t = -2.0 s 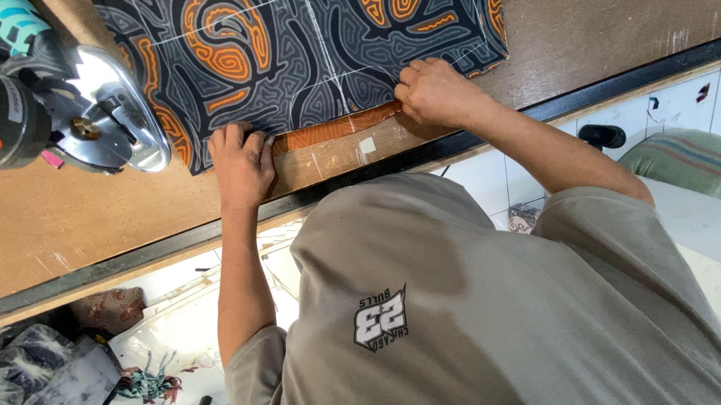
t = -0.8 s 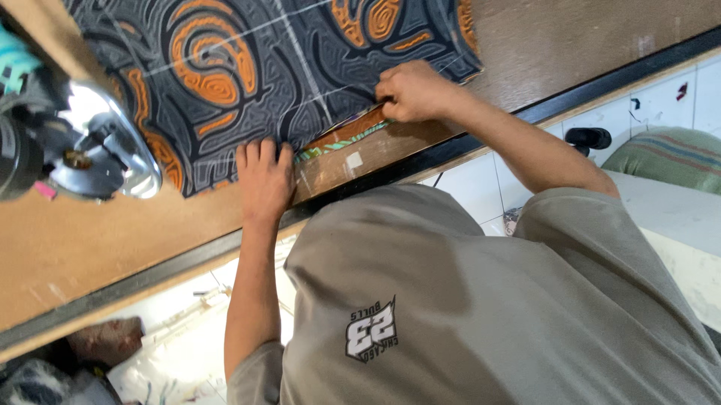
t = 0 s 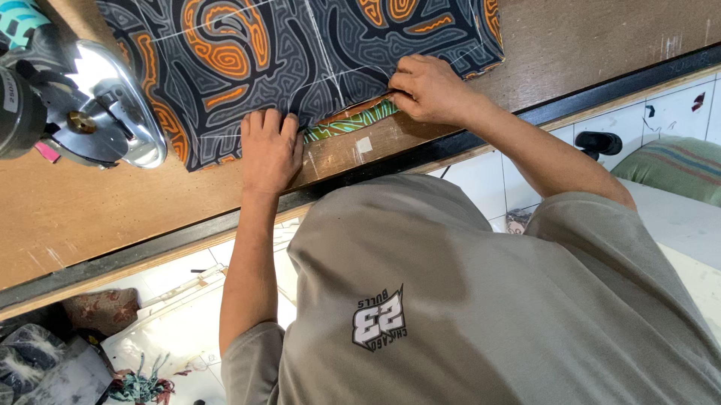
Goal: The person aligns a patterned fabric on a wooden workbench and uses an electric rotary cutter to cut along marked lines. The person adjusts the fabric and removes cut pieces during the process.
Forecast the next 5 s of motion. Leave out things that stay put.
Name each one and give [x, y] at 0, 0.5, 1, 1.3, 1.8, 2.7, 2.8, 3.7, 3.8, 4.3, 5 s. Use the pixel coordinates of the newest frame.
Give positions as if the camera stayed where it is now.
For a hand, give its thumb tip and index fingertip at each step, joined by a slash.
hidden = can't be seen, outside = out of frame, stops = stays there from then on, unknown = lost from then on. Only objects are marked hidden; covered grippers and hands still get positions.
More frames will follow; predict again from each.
grey and orange patterned fabric stack: [306, 56] [308, 63] [307, 65] [309, 48] outside outside outside outside outside outside outside
left hand: [299, 136]/[294, 119] [297, 129]/[291, 122] [295, 146]/[297, 131] [304, 157]/[301, 125] [302, 154]/[302, 130] [304, 164]/[299, 134] [303, 163]/[300, 134] [288, 171]/[289, 149] stops
right hand: [393, 100]/[396, 91] [392, 103]/[394, 96] [402, 105]/[395, 105] [375, 121]/[376, 81] [313, 14]/outside outside outside outside outside outside outside

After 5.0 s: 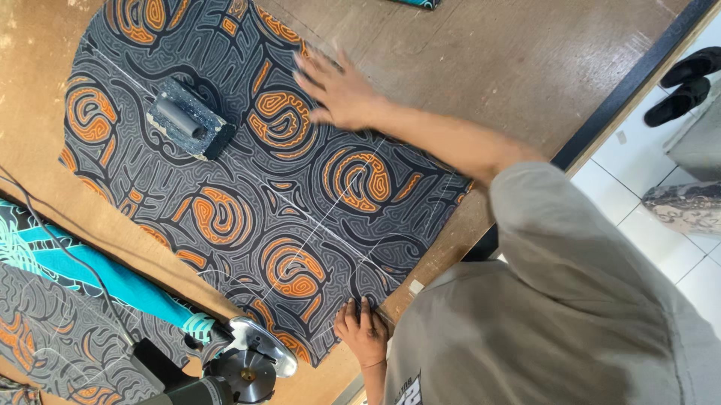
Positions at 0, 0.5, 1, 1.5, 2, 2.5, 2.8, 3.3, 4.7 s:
grey and orange patterned fabric stack: [259, 174] [259, 187] [315, 214] [337, 229] stops
left hand: [371, 311]/[365, 298] [376, 307]/[368, 293] [363, 280]/[354, 270] [356, 275]/[352, 270] [362, 280]/[357, 270] [372, 273]/[361, 267] [376, 274]/[362, 269] [372, 271]/[362, 268] [350, 288]/[343, 277]
right hand: [310, 122]/[297, 75] [316, 108]/[318, 66] [371, 192]/[354, 172] [400, 224]/[393, 224] [406, 228]/[400, 226] [398, 230]/[399, 222] [396, 227]/[391, 221] [399, 226]/[396, 222] [401, 217]/[398, 215]

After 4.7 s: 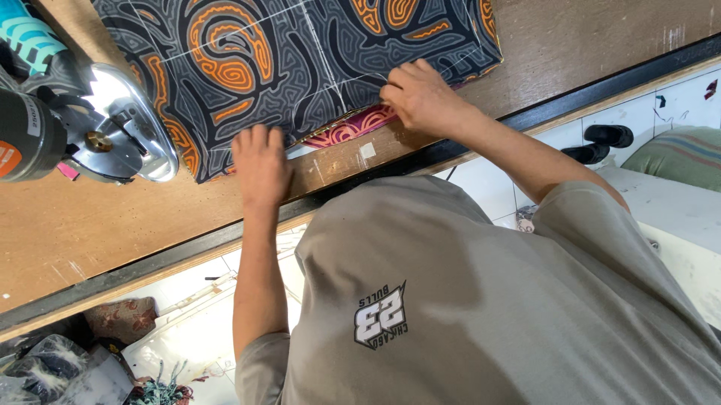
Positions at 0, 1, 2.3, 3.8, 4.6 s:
grey and orange patterned fabric stack: [304, 63] [306, 59] [298, 21] [307, 59] [308, 60]
left hand: [279, 150]/[278, 132] [257, 153]/[260, 134] [193, 12]/outside [319, 131]/[323, 118] [336, 140]/[324, 121]
right hand: [387, 104]/[386, 99] [414, 97]/[406, 88] [409, 108]/[401, 101] [395, 103]/[394, 97] [385, 100]/[385, 93]

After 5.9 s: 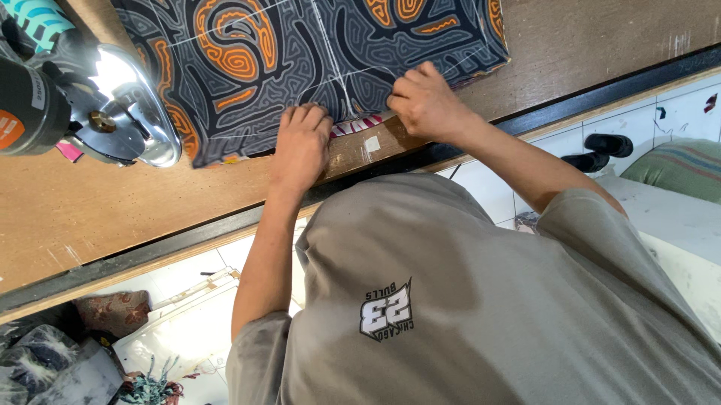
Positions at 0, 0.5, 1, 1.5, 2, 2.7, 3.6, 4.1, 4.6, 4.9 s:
grey and orange patterned fabric stack: [318, 58] [316, 61] [318, 64] [317, 67] [319, 68] [318, 72] [320, 67] [320, 71] stops
left hand: [324, 135]/[330, 123] [334, 133]/[331, 124] [337, 139]/[332, 126] [335, 132]/[331, 127] [340, 137]/[334, 127] [334, 134]/[332, 134] [330, 141]/[333, 129] [344, 149]/[335, 132] [332, 140]/[333, 129] [332, 145]/[334, 134]
right hand: [398, 106]/[390, 103] [393, 115]/[394, 107] [385, 109]/[383, 101] [389, 108]/[389, 104] [387, 113]/[387, 104] [388, 122]/[391, 106] [394, 124]/[394, 115] [382, 116]/[383, 109] [382, 137]/[382, 116] [400, 121]/[395, 119]

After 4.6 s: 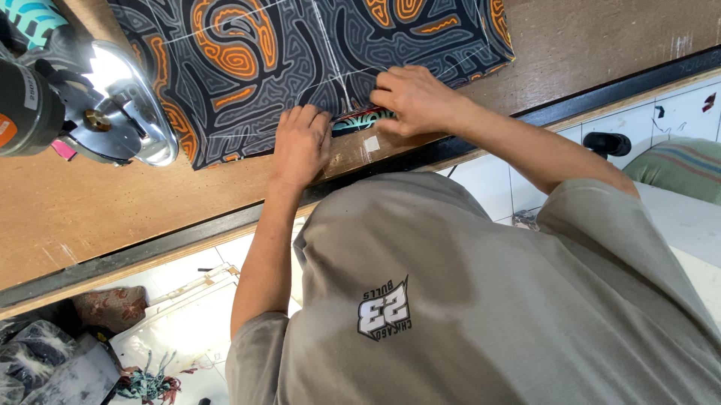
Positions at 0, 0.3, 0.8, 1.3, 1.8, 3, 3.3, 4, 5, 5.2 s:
grey and orange patterned fabric stack: [318, 58] [319, 58] [317, 41] [307, 4] outside [328, 24] [331, 40] [330, 46] [334, 45] [336, 44]
left hand: [330, 128]/[331, 116] [330, 133]/[332, 121] [333, 134]/[339, 116] [334, 139]/[341, 116] [334, 142]/[344, 117] [339, 144]/[347, 117] [341, 123]/[345, 108] stops
right hand: [382, 125]/[382, 103] [401, 109]/[396, 106] [371, 121]/[370, 85] [381, 27]/outside outside [291, 80]/[271, 43] [387, 118]/[380, 100] [379, 105]/[380, 93] [399, 105]/[394, 101] [403, 107]/[402, 101]

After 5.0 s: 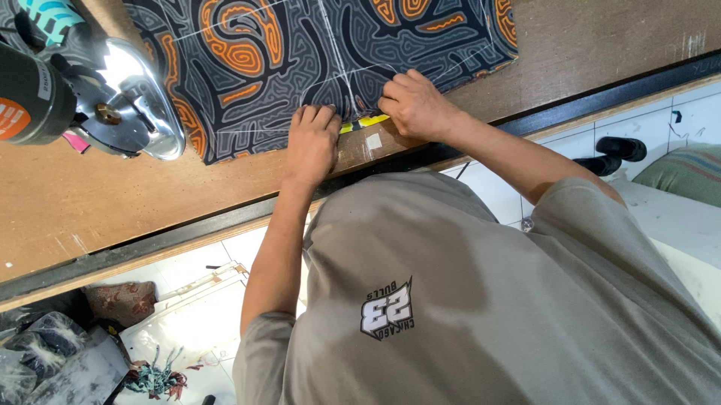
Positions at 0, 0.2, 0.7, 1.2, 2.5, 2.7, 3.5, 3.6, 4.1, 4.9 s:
grey and orange patterned fabric stack: [327, 56] [328, 55] [328, 54] [326, 55] [329, 59] [329, 60] [330, 62] [327, 63] [324, 46] outside
left hand: [335, 133]/[340, 117] [337, 131]/[341, 117] [347, 135]/[341, 116] [339, 121]/[338, 113] [351, 139]/[342, 120] [348, 135]/[343, 120] [322, 138]/[325, 121] [325, 140]/[326, 124] [334, 120]/[322, 87] outside
right hand: [389, 113]/[384, 110] [393, 115]/[393, 109] [383, 104]/[380, 95] [384, 113]/[387, 106] [379, 109]/[381, 100] [380, 107]/[381, 97] [397, 114]/[391, 109] [396, 120]/[389, 115] [362, 92]/[361, 39] outside

